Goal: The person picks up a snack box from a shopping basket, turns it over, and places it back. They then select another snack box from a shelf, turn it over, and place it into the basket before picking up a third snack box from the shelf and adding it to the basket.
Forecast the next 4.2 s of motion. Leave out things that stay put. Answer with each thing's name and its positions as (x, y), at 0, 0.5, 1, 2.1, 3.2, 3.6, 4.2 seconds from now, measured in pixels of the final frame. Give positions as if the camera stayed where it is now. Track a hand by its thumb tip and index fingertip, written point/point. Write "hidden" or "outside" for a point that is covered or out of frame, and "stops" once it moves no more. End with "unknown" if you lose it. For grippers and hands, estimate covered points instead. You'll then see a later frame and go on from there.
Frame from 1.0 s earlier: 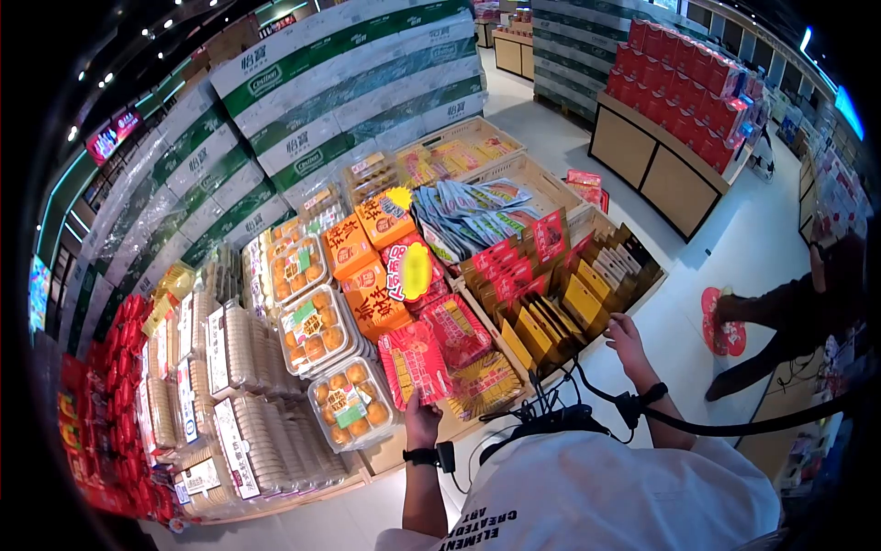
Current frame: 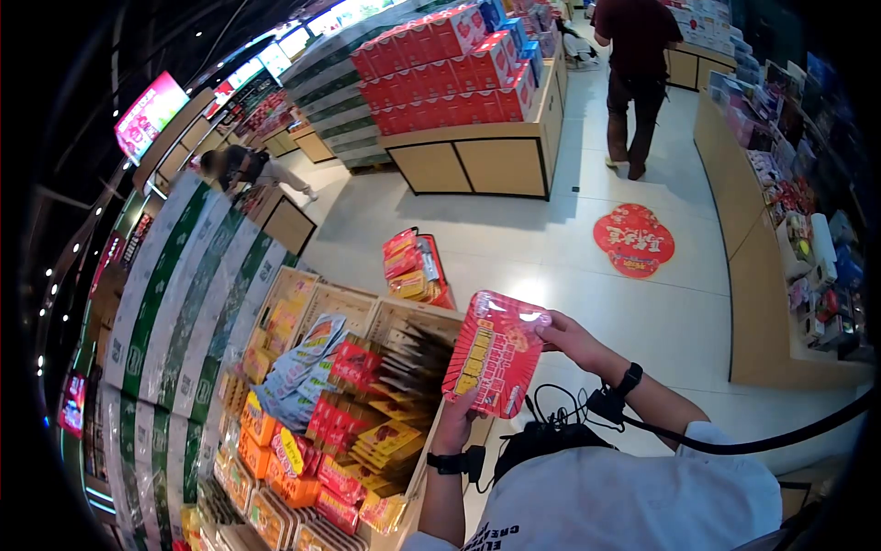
red plastic-wrapped snack box: (496, 353) (522, 232) (488, 176) (395, 132) (361, 196) (389, 233) (395, 243)
left hand: (470, 385)/(476, 374) (503, 256)/(508, 250) (470, 191)/(472, 191) (387, 144)/(389, 146) (352, 212)/(357, 218) (391, 239)/(398, 247) (415, 230)/(425, 239)
right hand: (537, 323)/(528, 313) (546, 207)/(541, 207) (509, 159)/(507, 161) (404, 128)/(403, 131) (363, 187)/(362, 193) (390, 226)/(387, 231) (397, 233)/(394, 236)

